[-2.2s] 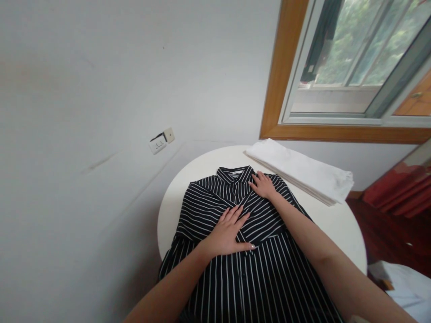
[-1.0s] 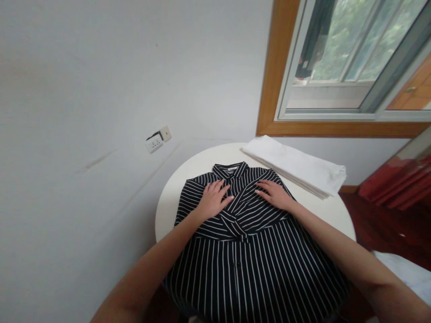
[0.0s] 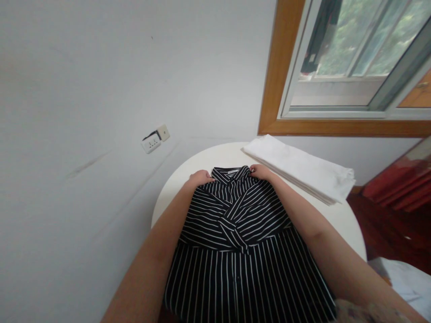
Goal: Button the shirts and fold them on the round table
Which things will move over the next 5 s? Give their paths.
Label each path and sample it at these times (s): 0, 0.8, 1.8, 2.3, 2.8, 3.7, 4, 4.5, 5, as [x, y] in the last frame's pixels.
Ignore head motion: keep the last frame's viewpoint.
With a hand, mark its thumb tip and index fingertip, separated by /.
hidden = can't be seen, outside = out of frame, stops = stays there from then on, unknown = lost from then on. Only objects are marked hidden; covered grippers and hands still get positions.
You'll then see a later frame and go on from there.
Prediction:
black shirt with white stripes: [237, 249] [235, 235] [241, 264] [241, 271] [244, 269] [241, 260] [240, 247] [243, 256] [243, 256]
left hand: [215, 180]/[209, 180] [205, 151]/[203, 151] [211, 232]/[209, 225] [197, 282]/[214, 275] [173, 215]/[170, 205] [185, 185]/[184, 187] [185, 181]/[182, 176] [193, 218]/[206, 210] [197, 216]/[206, 210]
right hand: [250, 175]/[249, 173] [258, 147]/[253, 143] [257, 231]/[262, 229] [281, 279]/[263, 274] [316, 214]/[308, 208] [290, 180]/[288, 182] [283, 176]/[280, 174] [272, 225]/[257, 218] [274, 218]/[258, 211]

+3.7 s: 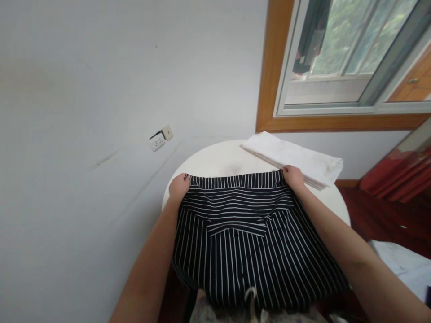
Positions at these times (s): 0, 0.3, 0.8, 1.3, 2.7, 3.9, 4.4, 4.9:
black shirt with white stripes: [241, 237] [240, 225] [242, 228] [242, 228] [242, 228] [243, 227] [236, 217] [237, 219]
left hand: [189, 176]/[189, 179] [189, 172]/[187, 169] [198, 202]/[209, 196] [202, 200]/[209, 196] [206, 183]/[198, 177] [234, 201]/[234, 185] [230, 188]/[228, 177] [234, 204]/[236, 192]
right hand: [284, 169]/[282, 171] [277, 165]/[275, 165] [267, 206]/[254, 200] [269, 199]/[255, 194] [265, 174]/[270, 168] [266, 192]/[265, 181] [259, 181]/[258, 173] [247, 203]/[241, 192]

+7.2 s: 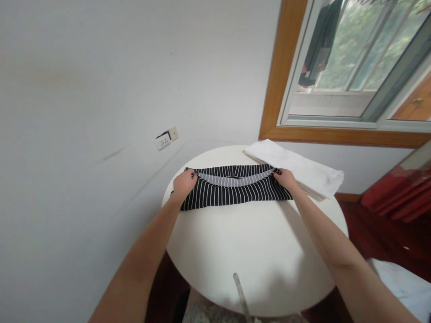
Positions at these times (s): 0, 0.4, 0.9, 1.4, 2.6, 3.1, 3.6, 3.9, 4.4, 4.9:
black shirt with white stripes: [233, 188] [232, 187] [232, 185] [234, 193] [234, 193] [235, 199] [240, 200] [266, 218] [318, 159] [294, 163]
left hand: [196, 175]/[194, 175] [196, 179]/[195, 182] [197, 176]/[193, 180] [233, 189]/[230, 182] [190, 185]/[177, 183] [190, 191]/[185, 193] [193, 185]/[192, 185] [215, 180]/[214, 181] [265, 121]/[261, 123] [265, 141]/[260, 135]
right hand: [275, 174]/[275, 174] [269, 178]/[271, 173] [269, 174]/[272, 178] [237, 187]/[237, 181] [280, 189]/[290, 187] [273, 188]/[276, 186] [279, 185]/[275, 178] [310, 190]/[304, 181] [377, 136]/[377, 130] unknown

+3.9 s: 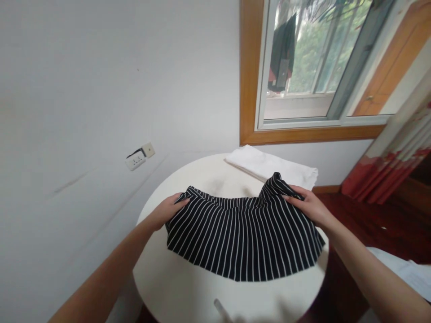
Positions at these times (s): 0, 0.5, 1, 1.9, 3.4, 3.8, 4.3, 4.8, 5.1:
black shirt with white stripes: [244, 233] [288, 164] [274, 166] stops
left hand: [190, 199]/[191, 199] [237, 132]/[235, 133] [243, 149]/[238, 143] [265, 188]/[268, 173] [213, 223]/[211, 210] [213, 223]/[211, 211] unknown
right hand: [284, 196]/[279, 187] [333, 138]/[333, 132] unknown

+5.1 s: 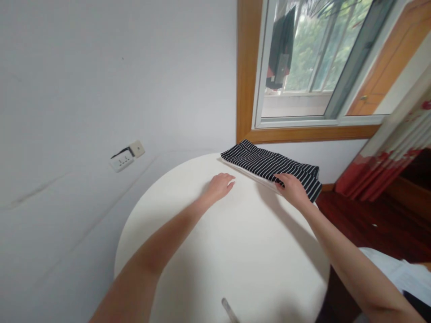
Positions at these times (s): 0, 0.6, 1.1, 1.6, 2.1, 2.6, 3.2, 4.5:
black shirt with white stripes: [271, 167] [269, 165] [268, 154] [230, 219] [223, 222] [222, 232] [223, 259] [223, 271]
left hand: [233, 183]/[234, 179] [242, 163]/[245, 161] [231, 144]/[233, 143] [177, 239]/[181, 238] [196, 216]/[195, 202] [183, 246]/[179, 260] [201, 227]/[206, 224] [191, 178]/[191, 184]
right hand: [276, 183]/[272, 177] [282, 180]/[282, 180] [287, 153]/[282, 150] [272, 238]/[266, 243] [254, 214]/[254, 205] [272, 255]/[275, 259] [250, 249]/[238, 242] [240, 186]/[237, 183]

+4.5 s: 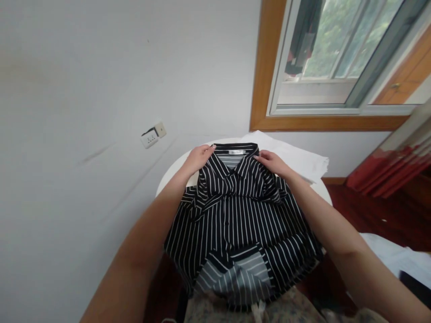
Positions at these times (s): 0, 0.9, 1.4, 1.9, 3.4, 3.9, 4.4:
left hand: [215, 150]/[214, 157] [218, 179]/[226, 172] [223, 173]/[227, 172] [226, 175]/[227, 175] [228, 181]/[228, 179] [212, 171]/[212, 171] [206, 168]/[206, 169]
right hand: [256, 161]/[253, 159] [229, 176]/[226, 174] [232, 172]/[231, 172] [231, 172]/[231, 172] [240, 163]/[240, 166] [251, 157]/[251, 155] [229, 172]/[228, 172]

